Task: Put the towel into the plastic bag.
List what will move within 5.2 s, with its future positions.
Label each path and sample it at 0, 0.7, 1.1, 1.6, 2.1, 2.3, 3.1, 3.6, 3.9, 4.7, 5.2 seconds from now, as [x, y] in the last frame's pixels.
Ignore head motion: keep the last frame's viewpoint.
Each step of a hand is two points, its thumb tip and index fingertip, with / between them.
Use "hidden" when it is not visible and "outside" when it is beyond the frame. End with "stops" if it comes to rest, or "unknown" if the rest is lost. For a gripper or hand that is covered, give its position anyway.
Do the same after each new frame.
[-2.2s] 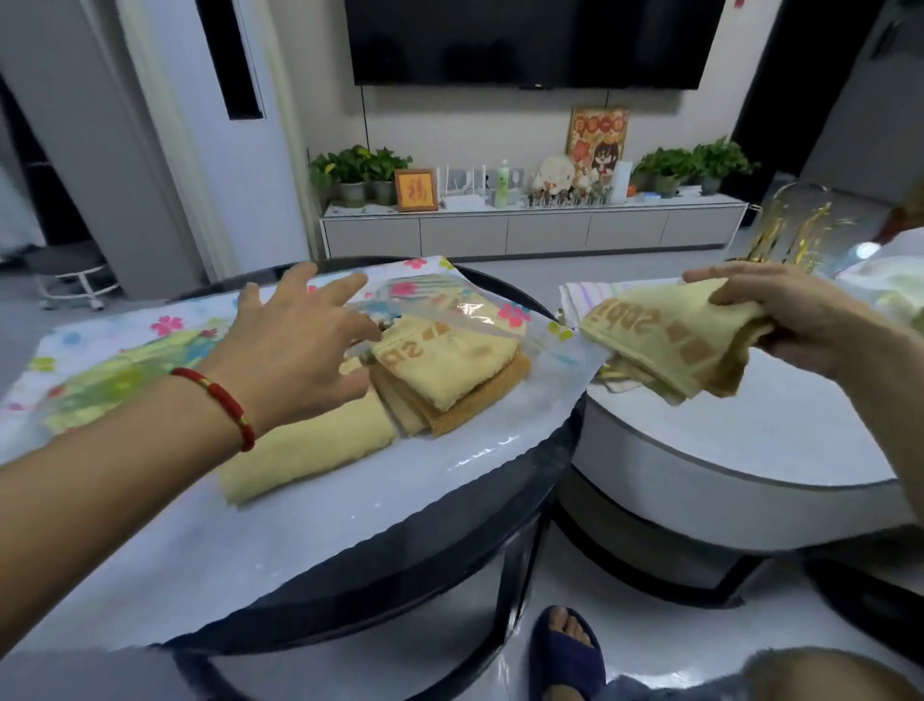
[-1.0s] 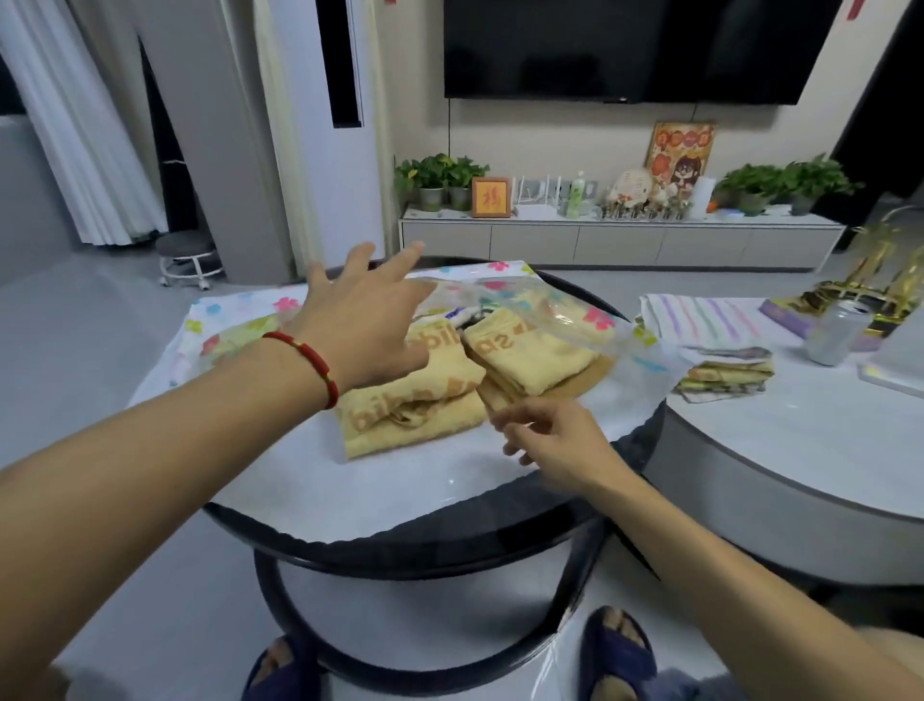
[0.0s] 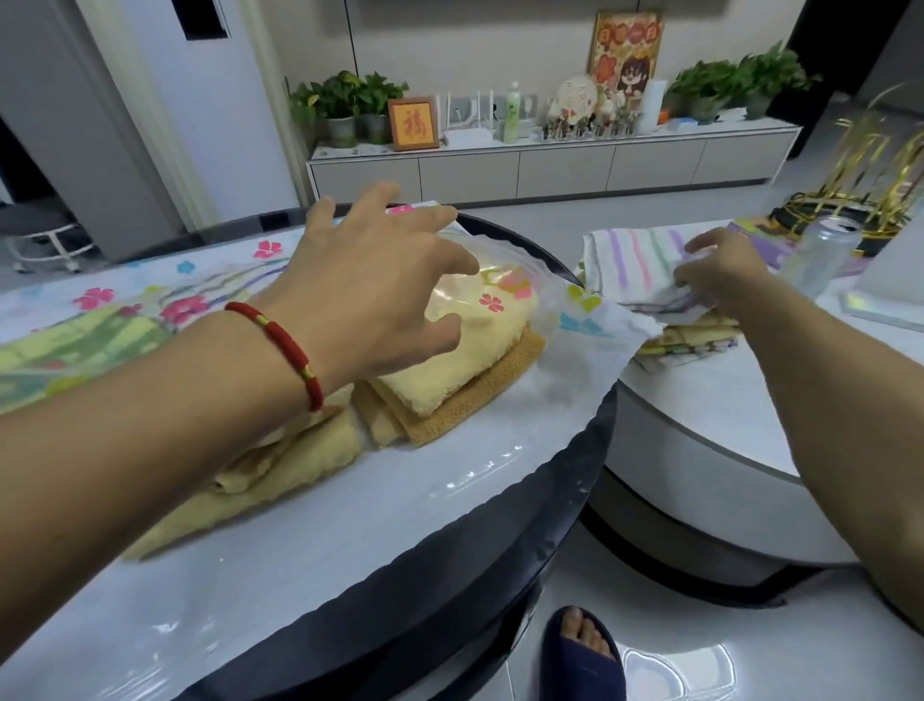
clear floral plastic bag: [253, 412] [116, 466] [66, 504] [95, 484] [71, 469] [94, 436] [298, 387] [175, 441] [152, 505] [128, 500] [168, 470]
white towel with pastel stripes: [647, 264] hidden outside outside outside stops
yellow towel with orange lettering: hidden [687, 338] [687, 338] [687, 338] [687, 338] [687, 338] [654, 283] [792, 359] [584, 648] [357, 317] [334, 320]
left hand: [462, 319]/[480, 262] [11, 615]/[78, 475] outside outside [228, 477]/[292, 359] [392, 440]/[447, 349] [505, 354]/[531, 300] [328, 417]/[352, 380] [155, 359]/[188, 256] [189, 359]/[154, 333] [145, 383]/[227, 252]
right hand: [680, 282]/[684, 256] [772, 545]/[663, 453] outside [38, 578]/[28, 546] [436, 477]/[407, 483] [670, 398]/[638, 407] [700, 302]/[712, 268] [861, 320]/[861, 281] [700, 592]/[560, 487] [290, 408]/[321, 329] [217, 485]/[233, 404]

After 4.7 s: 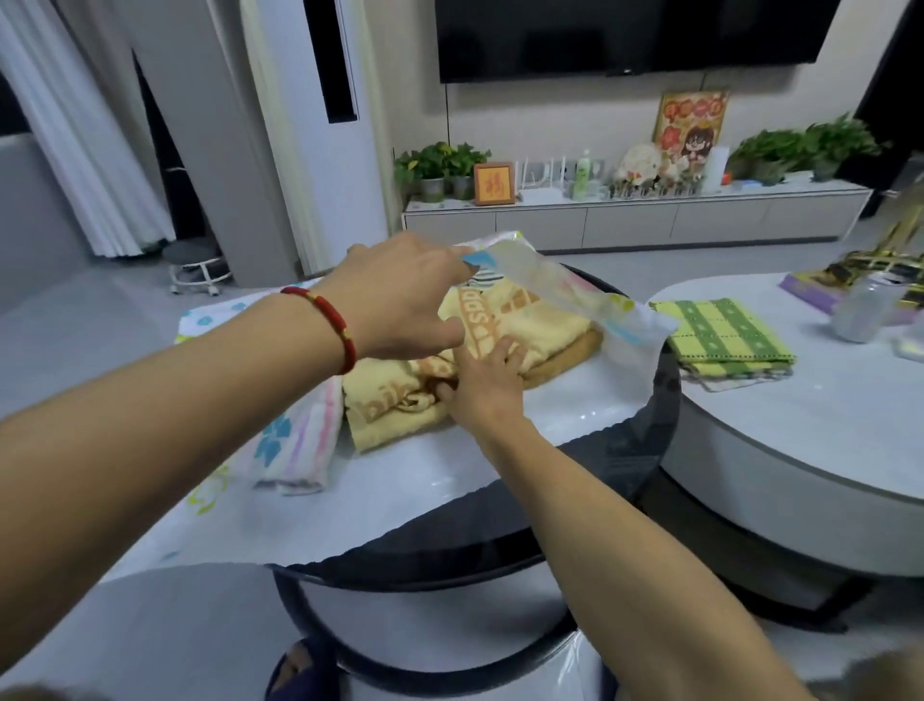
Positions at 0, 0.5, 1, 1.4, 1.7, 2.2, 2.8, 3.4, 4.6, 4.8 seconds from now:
clear floral plastic bag: [419, 390] [429, 382] [414, 383] [425, 369] [468, 351] [463, 350] [400, 379] [411, 370] [451, 366] [412, 368]
yellow towel with orange lettering: [488, 325] [479, 324] [555, 321] stops
green and yellow checked towel: [722, 335] [722, 335] [722, 335] [722, 335] [712, 324] [736, 351] [612, 477] [482, 308] stops
white towel with red and blue stripes: [739, 380] [739, 380] [739, 380] [739, 380] [739, 380] [739, 380] [739, 380] [739, 380] [737, 383] [785, 418]
left hand: [456, 321]/[442, 307] [438, 330]/[468, 271] [435, 339]/[466, 273] [554, 368]/[592, 312] [579, 357]/[609, 309] [565, 341]/[593, 301] [417, 314]/[437, 247] [448, 286]/[464, 220] [538, 330]/[558, 292] [453, 357]/[466, 324]
right hand: [440, 383]/[462, 332] [399, 425]/[407, 375] [403, 487]/[377, 463] [746, 355]/[737, 365] [738, 344]/[744, 345] [757, 346]/[749, 336] [633, 435]/[586, 400] [512, 369]/[503, 367] [764, 378]/[757, 361] [810, 400]/[796, 377]

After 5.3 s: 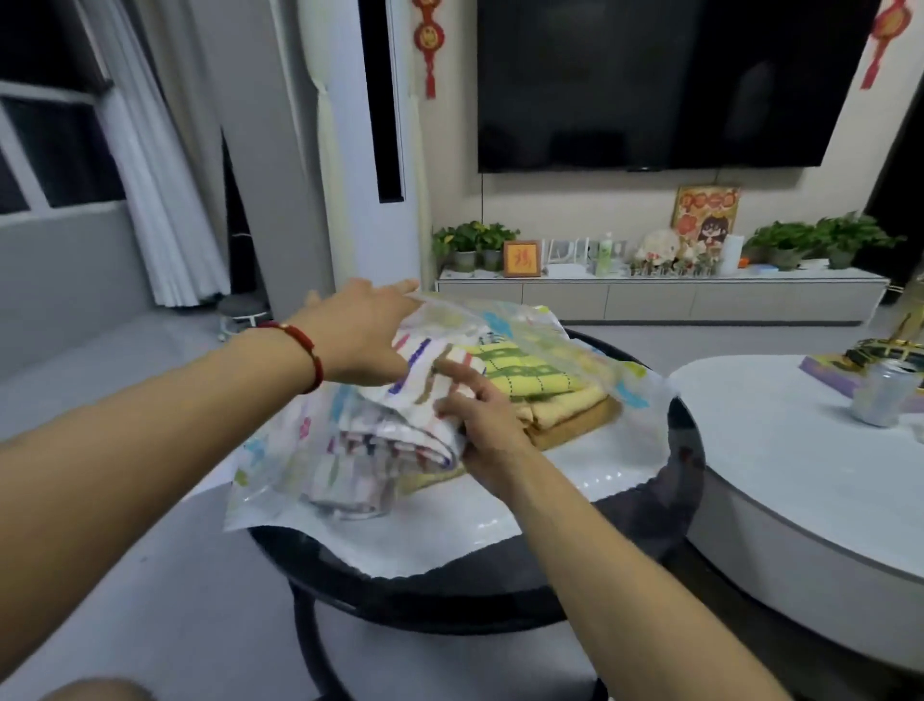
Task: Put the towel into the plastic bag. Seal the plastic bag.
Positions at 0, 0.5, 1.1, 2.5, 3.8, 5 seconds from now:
clear floral plastic bag: [455, 412] [453, 418] [450, 419] [460, 425] [469, 429] [449, 427]
white towel with red and blue stripes: [411, 405] [392, 403] [382, 392] stops
left hand: [391, 367]/[426, 307] [393, 377]/[425, 356] [417, 393]/[447, 364] [541, 534]/[547, 527] [639, 525]/[628, 520] [394, 522]/[402, 512]
right hand: [436, 420]/[424, 382] [365, 465]/[376, 426] [512, 423]/[525, 404] [658, 514]/[668, 534] [672, 512]/[691, 536] [611, 544]/[590, 518]

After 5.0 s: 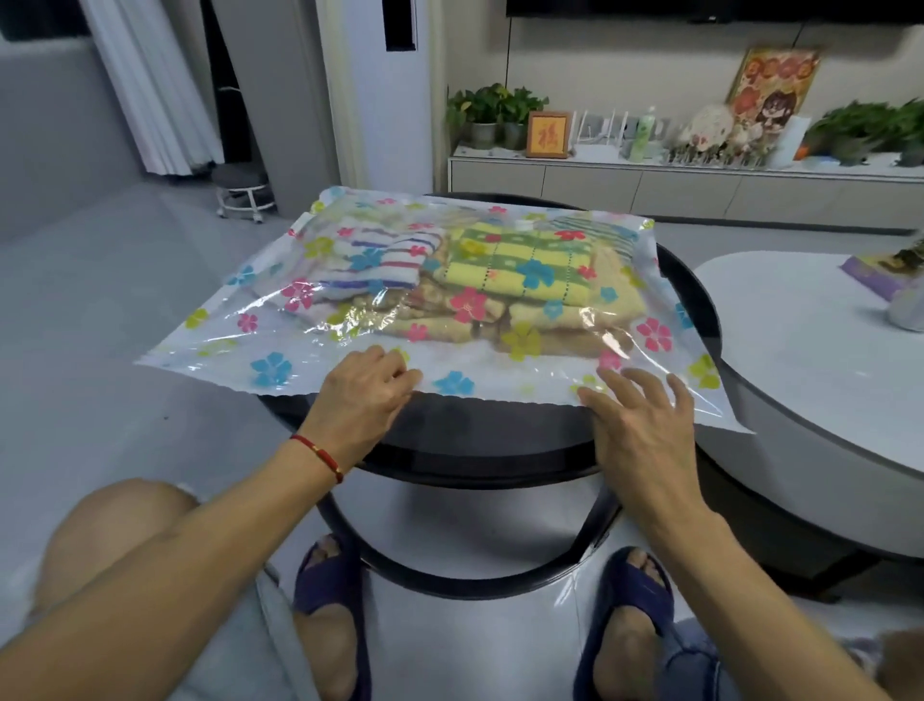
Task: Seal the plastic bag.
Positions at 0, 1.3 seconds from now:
left hand: [394, 388]/[402, 379] [182, 380]/[182, 368]
right hand: [613, 423]/[594, 397] [366, 410]/[346, 405]

